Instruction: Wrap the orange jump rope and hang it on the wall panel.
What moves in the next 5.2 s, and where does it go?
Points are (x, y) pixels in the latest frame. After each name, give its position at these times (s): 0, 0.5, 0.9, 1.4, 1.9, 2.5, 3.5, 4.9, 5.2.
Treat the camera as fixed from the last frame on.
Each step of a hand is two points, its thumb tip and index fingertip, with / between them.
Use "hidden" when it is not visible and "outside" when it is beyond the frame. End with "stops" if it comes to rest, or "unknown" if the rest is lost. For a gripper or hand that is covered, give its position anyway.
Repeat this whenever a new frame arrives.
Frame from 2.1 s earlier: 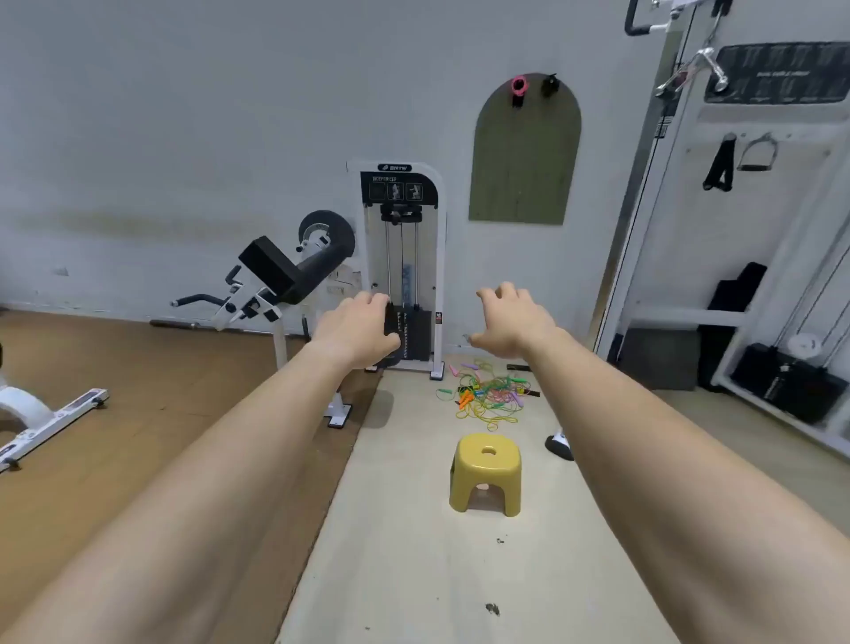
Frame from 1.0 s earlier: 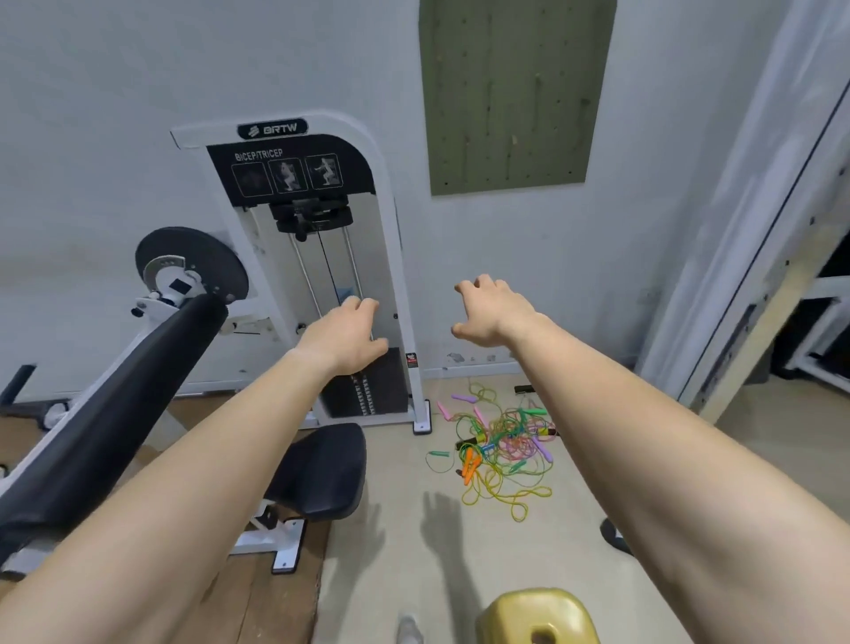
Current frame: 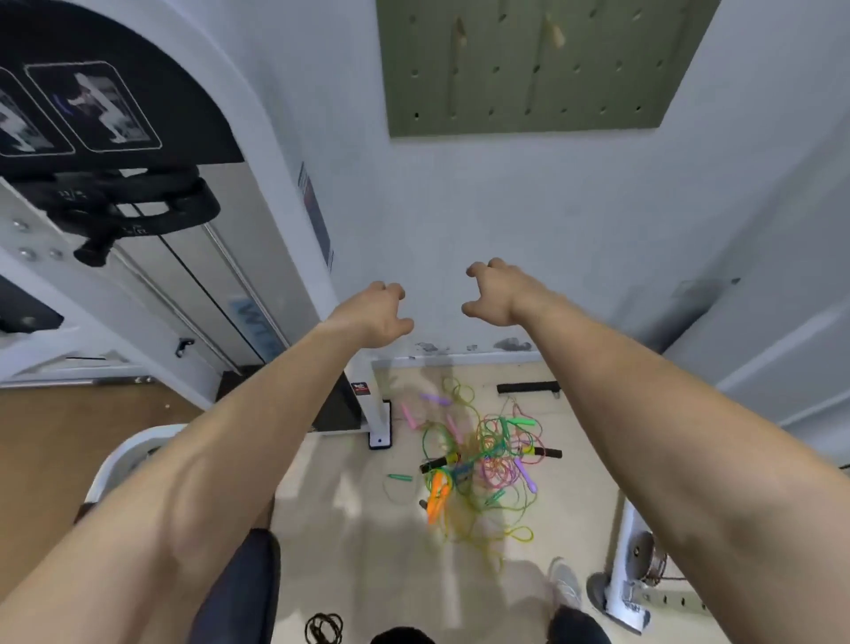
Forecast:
orange-handled jump rope with yellow cord: (438, 495) (438, 495) (438, 495) (441, 492) (437, 487) (445, 494) (412, 450) (471, 497) (467, 506)
left hand: (410, 318)/(397, 291) (450, 407)/(440, 392) (434, 469)/(426, 459) (442, 505)/(435, 509) (435, 502)/(436, 504) (449, 515)/(452, 519) (428, 464)/(430, 467) (482, 526)/(481, 524) (486, 510)/(489, 508)
right hand: (467, 304)/(473, 268) (467, 401)/(468, 383) (452, 464)/(454, 451) (451, 504)/(455, 509) (453, 495)/(448, 487) (471, 508)/(463, 498) (519, 466)/(525, 477) (482, 474)/(477, 482) (481, 479)/(484, 493)

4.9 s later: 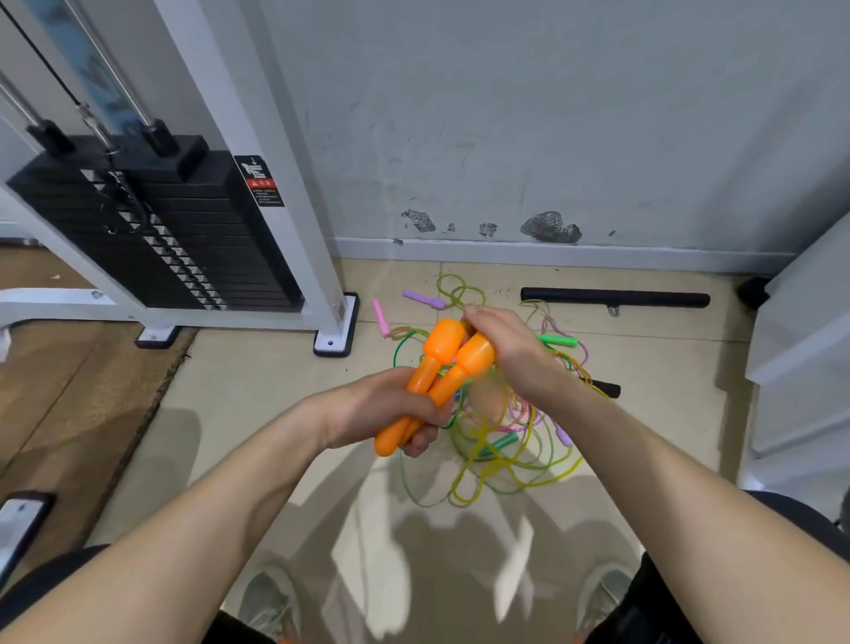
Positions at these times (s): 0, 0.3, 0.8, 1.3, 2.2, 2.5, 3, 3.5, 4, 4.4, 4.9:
orange-handled jump rope with yellow cord: (436, 377) (424, 394) (420, 444) (442, 447) (454, 442) (458, 451) (436, 427) (434, 428) (396, 384) (421, 383) (399, 370)
left hand: (444, 425)/(441, 419) (459, 382)/(470, 391) (459, 379)/(470, 394) (452, 379)/(477, 396) (440, 360)/(452, 394) (452, 370)/(438, 409) (455, 372)/(460, 402) (415, 339)/(422, 365) (364, 327)/(384, 344) (383, 342)/(404, 356) (364, 344)/(374, 350)
right hand: (460, 305)/(448, 331) (456, 318)/(460, 352) (439, 329)/(468, 358) (439, 329)/(461, 365) (438, 375)/(448, 367) (446, 370)/(480, 356) (449, 362)/(452, 358) (457, 335)/(462, 368) (423, 378)/(433, 371) (454, 390)/(447, 368) (408, 390)/(412, 363)

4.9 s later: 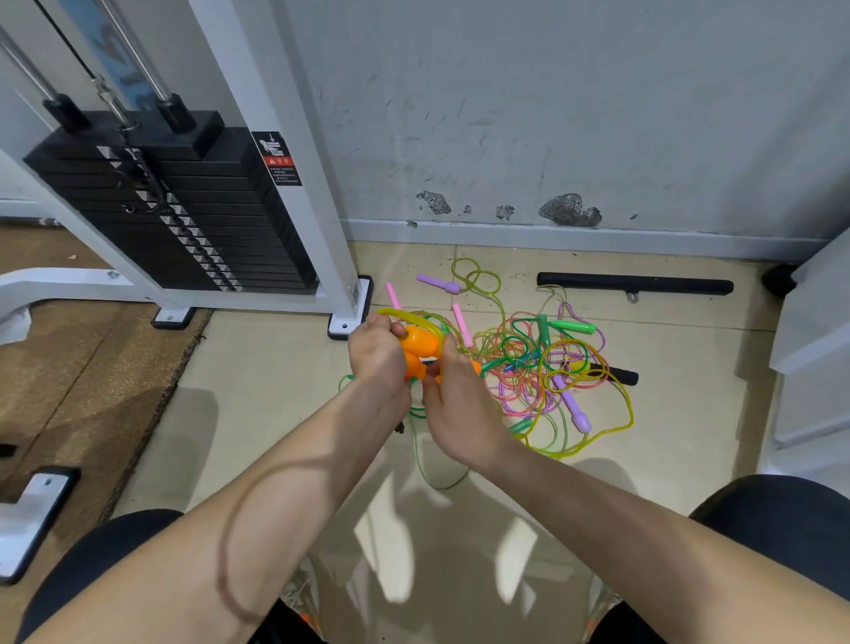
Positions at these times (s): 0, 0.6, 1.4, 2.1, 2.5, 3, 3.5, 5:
orange-handled jump rope with yellow cord: (425, 353) (431, 328) (437, 349) (441, 383) (436, 377) (442, 378) (438, 378) (445, 390)
left hand: (387, 326)/(398, 333) (385, 319)/(386, 314) (390, 307)/(372, 302) (402, 331)/(411, 342) (404, 337)/(416, 339) (407, 343)/(421, 356) (430, 333)/(445, 352) (482, 408)/(473, 405)
right hand: (431, 374)/(434, 347) (426, 364)/(433, 324) (449, 391)/(456, 405) (441, 363)/(460, 355) (448, 342)/(456, 341) (449, 402)/(467, 363) (447, 404)/(464, 368) (434, 447)/(479, 407)

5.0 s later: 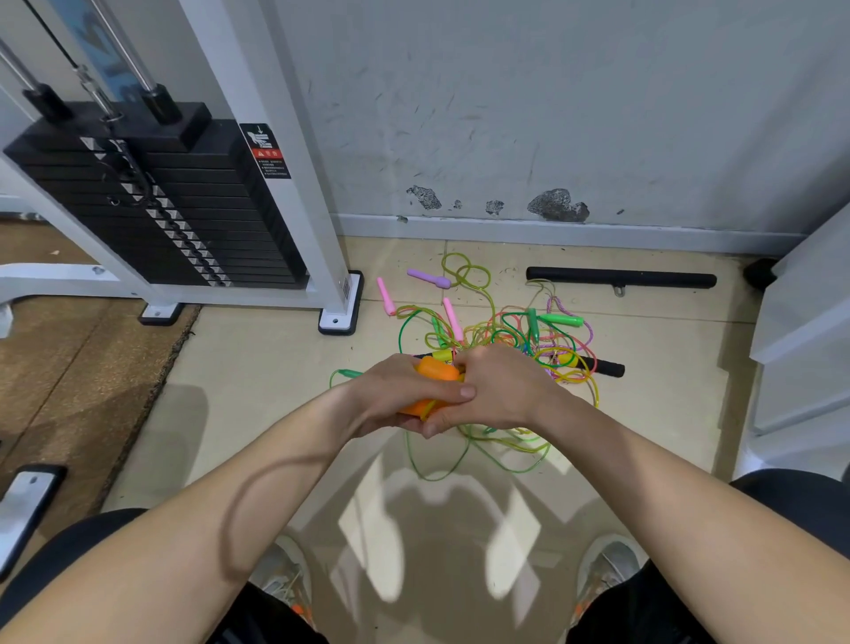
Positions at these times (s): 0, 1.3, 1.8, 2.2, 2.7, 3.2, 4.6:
orange-handled jump rope with yellow cord: (434, 378) (456, 397) (423, 353) (429, 342) (445, 347) (426, 330) (433, 349)
left hand: (470, 396)/(462, 394) (458, 399)/(451, 381) (442, 353)/(426, 355) (436, 333)/(437, 341) (463, 349)/(454, 359) (427, 311)/(426, 314) (441, 331)/(434, 343)
right hand: (423, 433)/(468, 395) (452, 381)/(462, 394) (456, 350)/(449, 373) (444, 347)/(441, 383) (443, 357)/(444, 395) (442, 351)/(476, 391) (449, 361)/(447, 394)

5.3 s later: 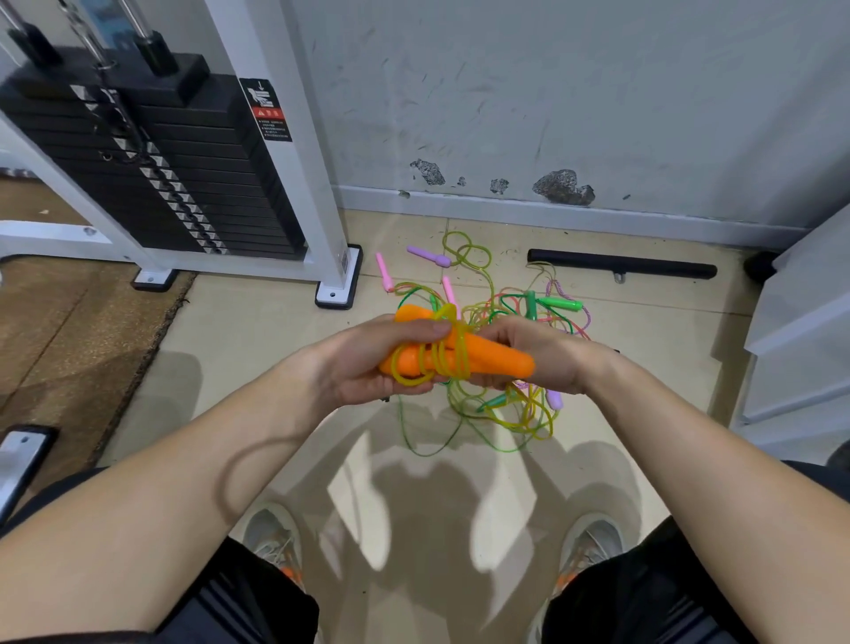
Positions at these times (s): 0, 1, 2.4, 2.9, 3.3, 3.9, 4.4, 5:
orange-handled jump rope with yellow cord: (449, 353) (425, 294) (428, 337) (428, 340) (425, 352) (421, 404) (406, 396) (411, 363)
left hand: (459, 340)/(453, 342) (431, 278)/(427, 289) (450, 290)/(442, 311) (440, 292)/(448, 302) (445, 304)/(456, 335) (479, 375)/(462, 349) (453, 351)/(445, 341) (447, 315)/(447, 338)
right hand: (469, 380)/(471, 380) (459, 311)/(451, 351) (452, 309)/(439, 315) (449, 303)/(450, 331) (461, 340)/(458, 345) (471, 352)/(464, 342) (443, 352)/(438, 339) (453, 333)/(471, 362)

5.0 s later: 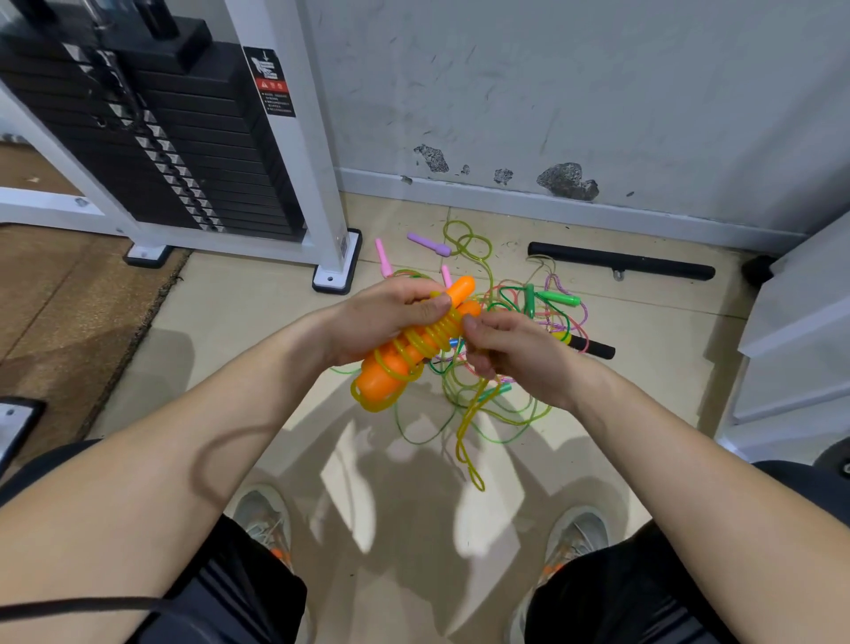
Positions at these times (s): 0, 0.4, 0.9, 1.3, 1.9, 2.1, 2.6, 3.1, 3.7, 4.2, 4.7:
orange-handled jump rope with yellow cord: (412, 348) (415, 356) (416, 425) (414, 415) (397, 353) (399, 342) (408, 388) (411, 415) (399, 403) (389, 363) (391, 346)
left hand: (451, 302)/(449, 324) (459, 318)/(469, 332) (471, 423)/(479, 399) (468, 417)/(454, 357) (441, 331)/(425, 315) (441, 308)/(434, 302) (464, 379)/(463, 361) (468, 418)/(454, 391) (456, 400)/(443, 355) (443, 336)/(434, 329) (433, 322)/(441, 304)
right hand: (456, 319)/(473, 350) (461, 361)/(460, 380) (467, 394)/(450, 388) (442, 361)/(457, 344) (454, 334)/(464, 364) (437, 339)/(446, 388) (459, 411)/(458, 399) (457, 379)/(471, 367) (453, 344)/(447, 358) (447, 341)/(451, 366) (464, 296)/(480, 350)

